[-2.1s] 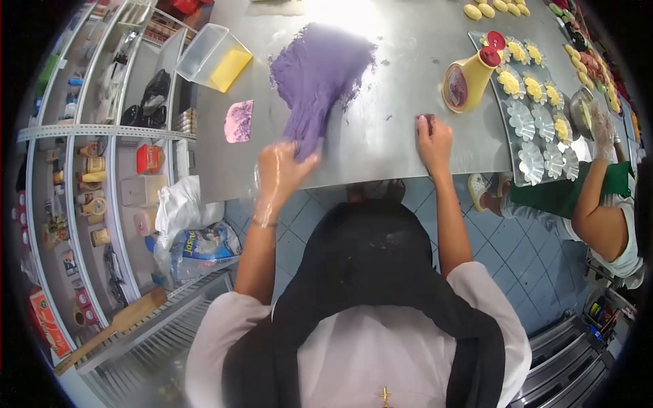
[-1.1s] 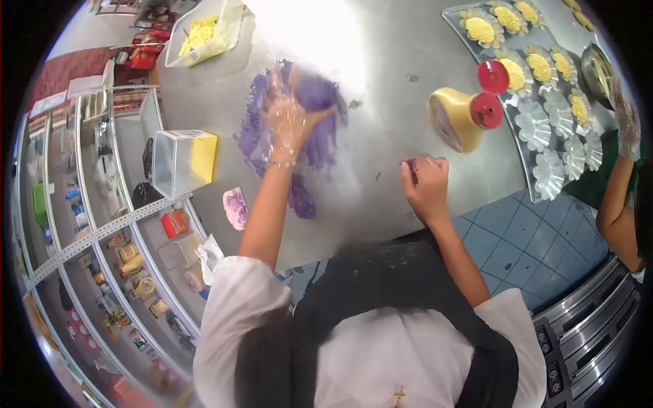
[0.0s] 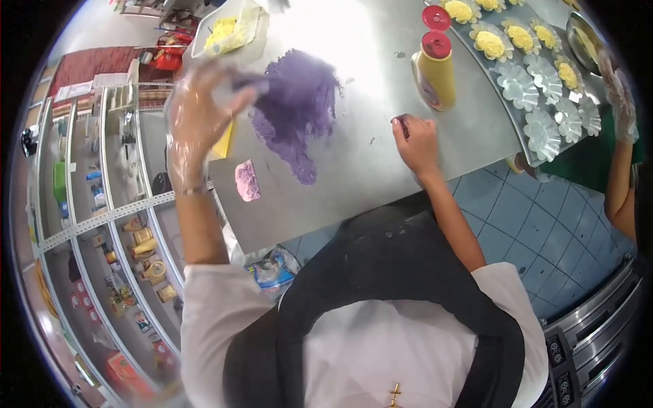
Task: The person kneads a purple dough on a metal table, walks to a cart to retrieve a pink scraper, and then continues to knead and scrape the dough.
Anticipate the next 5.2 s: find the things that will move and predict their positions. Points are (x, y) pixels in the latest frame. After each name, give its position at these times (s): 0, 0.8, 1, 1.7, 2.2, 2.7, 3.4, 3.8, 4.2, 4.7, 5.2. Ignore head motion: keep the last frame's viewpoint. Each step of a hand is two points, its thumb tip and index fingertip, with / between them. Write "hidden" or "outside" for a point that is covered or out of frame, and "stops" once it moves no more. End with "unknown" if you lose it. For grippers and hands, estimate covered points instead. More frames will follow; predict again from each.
large purple dough mass: (291, 97) (303, 80) (300, 100) (285, 100) (292, 88) (285, 114) (289, 87) (297, 83) (296, 93) (271, 137) (293, 97)
small dark purple dough piece: (402, 124) (398, 125) (400, 126) (399, 125) (391, 126) (400, 126) (397, 126) (391, 122) (384, 114) (385, 114) (395, 125)
left hand: (243, 92)/(227, 65) (294, 58)/(275, 47) (305, 108)/(293, 94) (215, 77)/(195, 58) (294, 68)/(259, 61) (305, 144)/(293, 134) (302, 120)/(272, 84) (312, 53)/(284, 38) (320, 114)/(308, 102) (230, 160)/(207, 144) (307, 109)/(280, 72)
right hand: (396, 122)/(400, 128) (392, 123)/(398, 128) (392, 126)/(397, 130) (393, 126)/(398, 131) (385, 125)/(389, 127) (390, 128)/(392, 130) (389, 124)/(393, 127) (384, 120)/(390, 124) (377, 115)/(382, 118) (377, 115)/(382, 118) (391, 126)/(394, 125)

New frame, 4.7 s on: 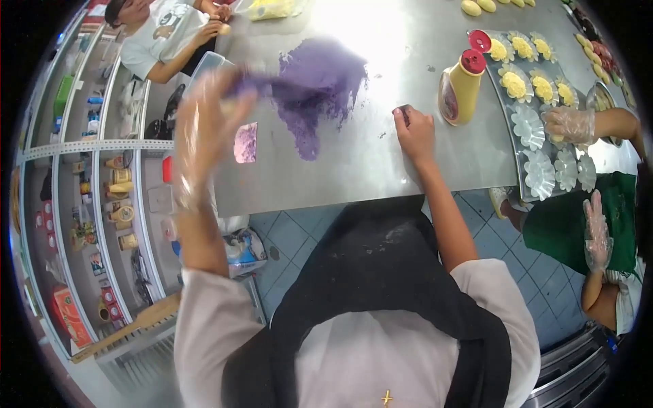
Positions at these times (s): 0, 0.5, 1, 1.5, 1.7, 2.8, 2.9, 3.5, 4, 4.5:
large purple dough mass: (309, 84) (328, 77) (328, 77) (316, 88) (316, 81) (326, 79) (320, 79) (311, 79) (323, 80) (329, 79)
small dark purple dough piece: (404, 113) (410, 126) (415, 126) (416, 129) (416, 128) (409, 122) stops
left hand: (258, 95)/(241, 73) (335, 85)/(323, 44) (326, 46)/(308, 31) (302, 167)/(293, 154) (261, 154)/(255, 139) (316, 78)/(303, 71) (313, 109)/(303, 103) (261, 26)/(247, 5) (338, 66)/(311, 39) (314, 64)/(308, 60)
right hand: (397, 112)/(399, 117) (406, 126)/(409, 126) (410, 123)/(415, 127) (410, 127)/(414, 132) (411, 125)/(416, 130) (401, 120)/(406, 125) stops

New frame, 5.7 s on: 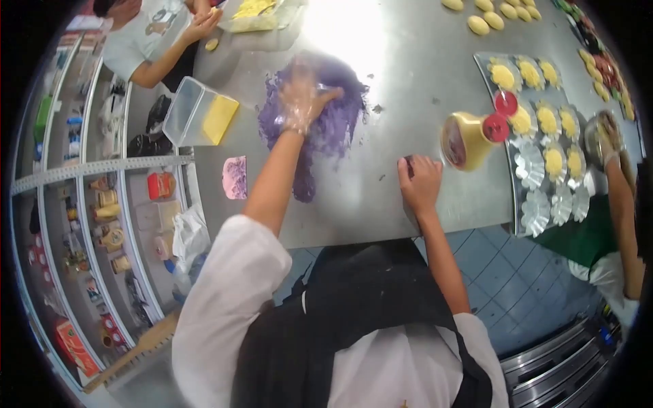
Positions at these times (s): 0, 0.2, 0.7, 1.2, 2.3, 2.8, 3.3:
small dark purple dough piece: (408, 164) (409, 163) (409, 162) (339, 117) hidden hidden (326, 93)
left hand: (338, 94)/(320, 58) (330, 73)/(315, 48) (334, 164)/(322, 140) (226, 215)/(230, 193) (199, 205)/(206, 192) (201, 196)/(208, 185) (222, 209)/(225, 198)
right hand: (403, 162)/(407, 167) (400, 160)/(405, 165) (401, 159)/(406, 165) (333, 122)/(334, 116) (288, 92)/(286, 86) (317, 68)/(315, 66) (332, 97)/(333, 94)

